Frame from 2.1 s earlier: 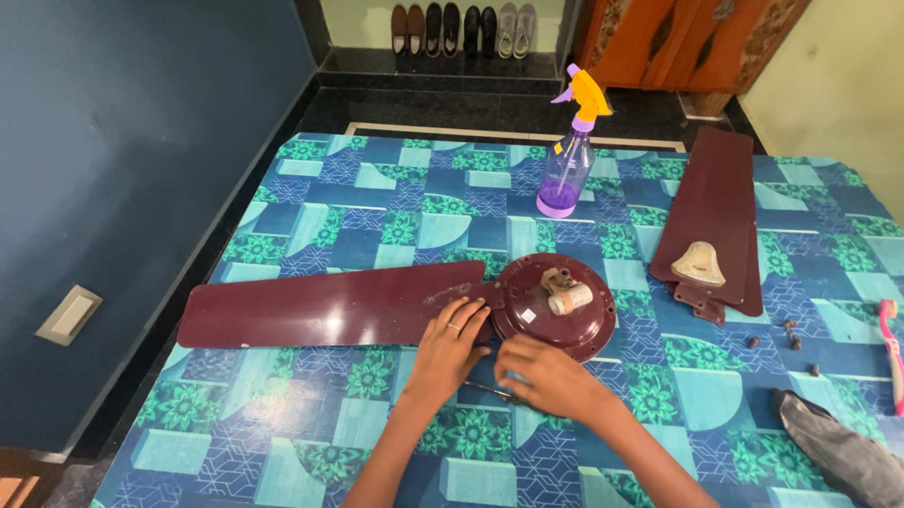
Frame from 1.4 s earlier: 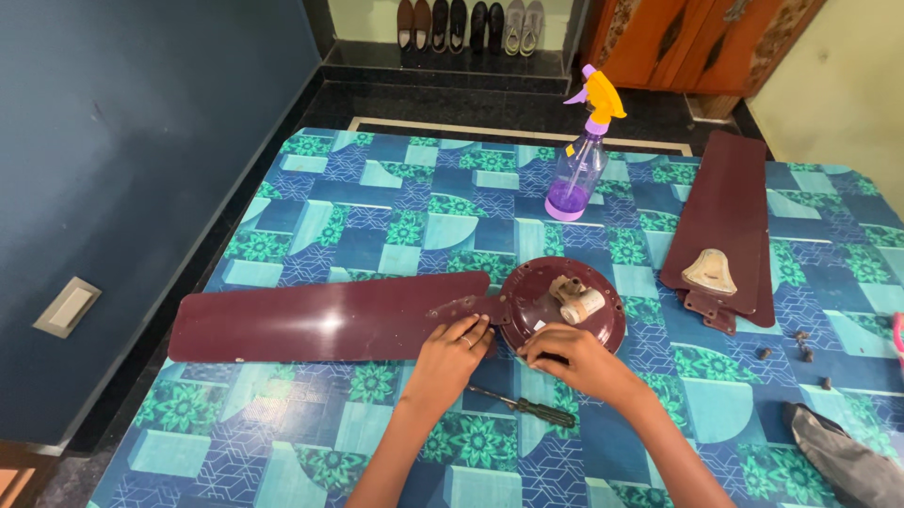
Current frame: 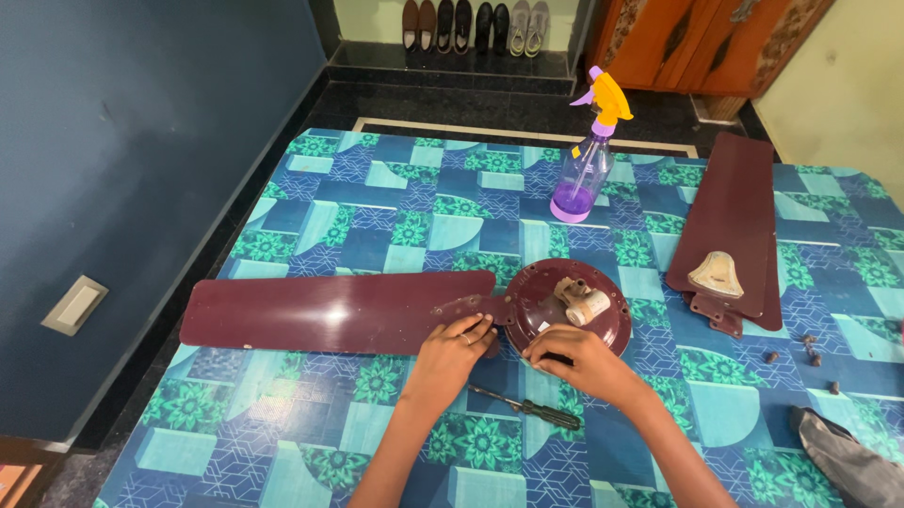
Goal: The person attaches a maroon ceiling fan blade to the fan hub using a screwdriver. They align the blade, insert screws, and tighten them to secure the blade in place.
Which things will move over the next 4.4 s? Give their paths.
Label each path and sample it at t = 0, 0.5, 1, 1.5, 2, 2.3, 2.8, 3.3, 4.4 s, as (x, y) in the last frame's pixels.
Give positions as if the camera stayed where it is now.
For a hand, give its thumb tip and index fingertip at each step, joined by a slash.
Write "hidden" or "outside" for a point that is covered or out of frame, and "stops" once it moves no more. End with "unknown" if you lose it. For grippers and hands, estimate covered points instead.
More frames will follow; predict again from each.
small metal screw: (521, 357) (520, 356) (513, 325) (503, 312) (504, 311) (503, 313) (504, 316) (504, 317) hidden
left hand: (473, 351)/(489, 332) (484, 365)/(489, 330) (495, 351)/(496, 318) stops
right hand: (536, 366)/(538, 362) (531, 361)/(531, 356) (528, 335)/(523, 323) (511, 320)/(509, 309) (512, 317)/(510, 306) (514, 321)/(510, 308) (515, 321)/(511, 309) (516, 322)/(513, 310) (522, 416)/(511, 407)

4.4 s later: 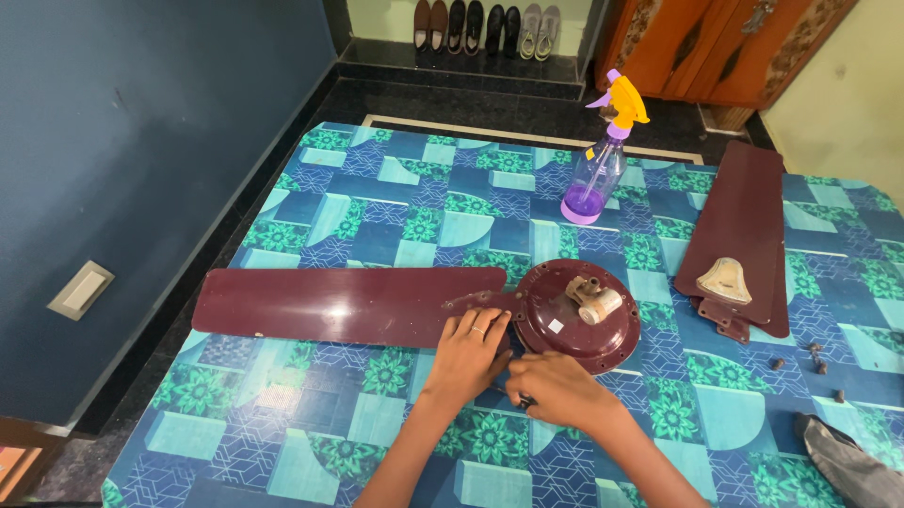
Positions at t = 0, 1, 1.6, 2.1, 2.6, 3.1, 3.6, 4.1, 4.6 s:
right hand: (532, 413)/(521, 403) (528, 407)/(527, 405) (519, 399)/(516, 396) (535, 343)/(531, 335) (530, 316)/(524, 307) (531, 314)/(521, 308) (528, 317)/(520, 311) (527, 317)/(521, 312) (516, 322)/(525, 312)

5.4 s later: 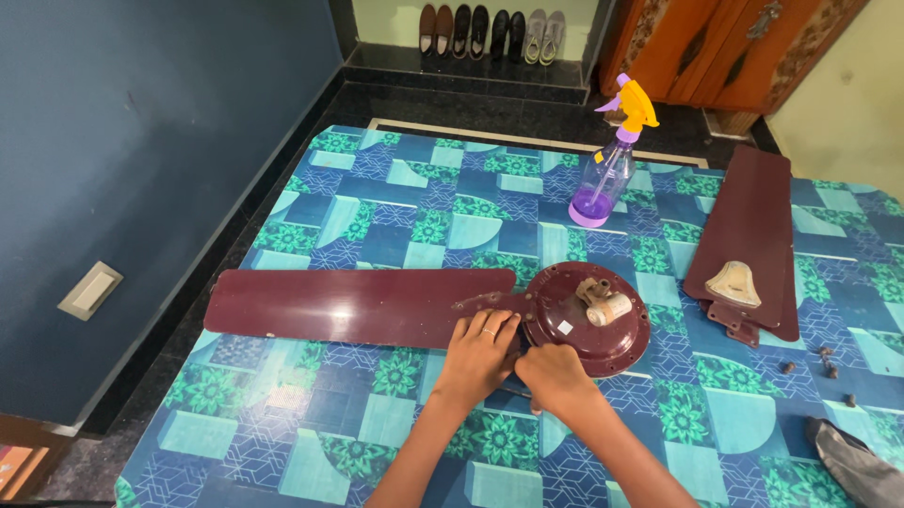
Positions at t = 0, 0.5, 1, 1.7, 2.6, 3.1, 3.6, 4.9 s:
screwdriver with dark green handle: (525, 397) (531, 399) (566, 382) (640, 300) (675, 255) (663, 247) (669, 246) (645, 245)
left hand: (513, 357)/(516, 316) (513, 356)/(518, 315) (519, 355)/(526, 314) (529, 323)/(526, 311) stops
right hand: (543, 409)/(538, 383) (549, 395)/(543, 394) (569, 385)/(554, 379) (577, 311)/(584, 291) (570, 285)/(576, 255) (560, 272)/(569, 243) (573, 280)/(568, 250) (562, 276)/(550, 239)

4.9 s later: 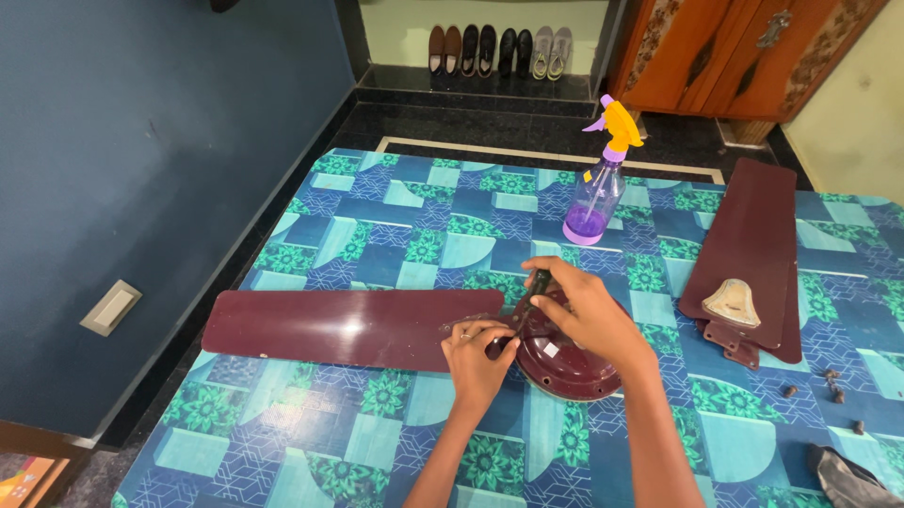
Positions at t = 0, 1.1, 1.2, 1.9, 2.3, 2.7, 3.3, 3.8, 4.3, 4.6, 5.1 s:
left hand: (517, 342)/(512, 338) (518, 342)/(510, 336) (519, 343)/(511, 336) (523, 338)/(513, 326) (527, 325)/(516, 321) (521, 329)/(514, 317) (525, 328)/(506, 314) (519, 325)/(518, 312) (528, 329)/(509, 310) stops
right hand: (538, 302)/(525, 266) (499, 300)/(513, 270) (498, 296)/(514, 268) (532, 285)/(506, 265) (529, 290)/(509, 269) (528, 296)/(518, 273) (514, 302)/(514, 277) (520, 303)/(512, 277) (511, 300)/(525, 276) (521, 302)/(508, 272) (519, 300)/(523, 277)

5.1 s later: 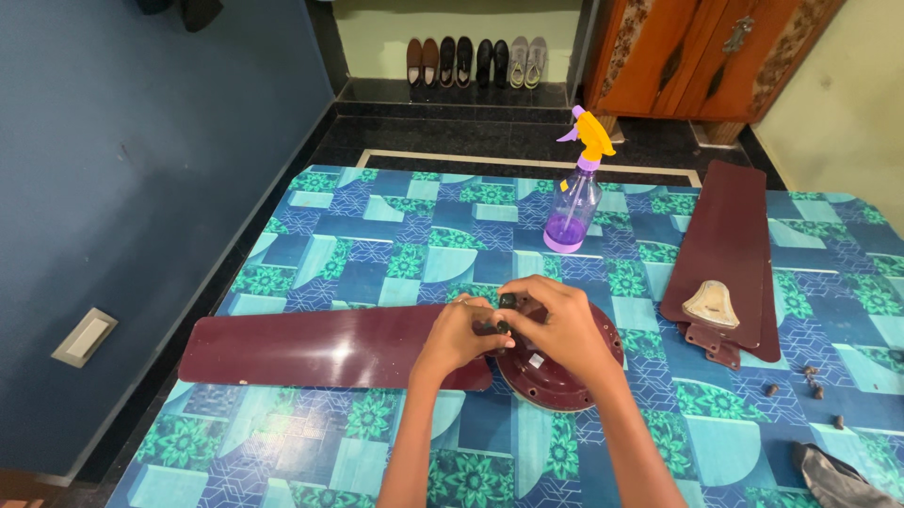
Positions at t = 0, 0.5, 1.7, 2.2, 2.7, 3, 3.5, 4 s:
right hand: (500, 316)/(503, 292) (504, 316)/(488, 294) (500, 308)/(507, 283) (514, 304)/(501, 281) (500, 308)/(518, 293) (505, 306)/(500, 283) (510, 309)/(495, 280) (502, 309)/(495, 283)

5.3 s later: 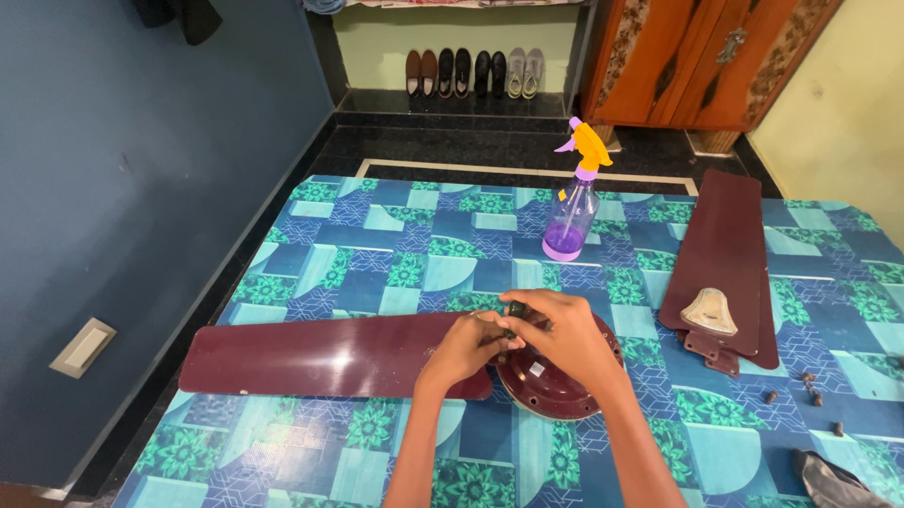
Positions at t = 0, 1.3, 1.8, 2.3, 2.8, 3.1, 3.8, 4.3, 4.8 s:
left hand: (510, 344)/(518, 340) (507, 346)/(497, 338) (502, 342)/(507, 335) stops

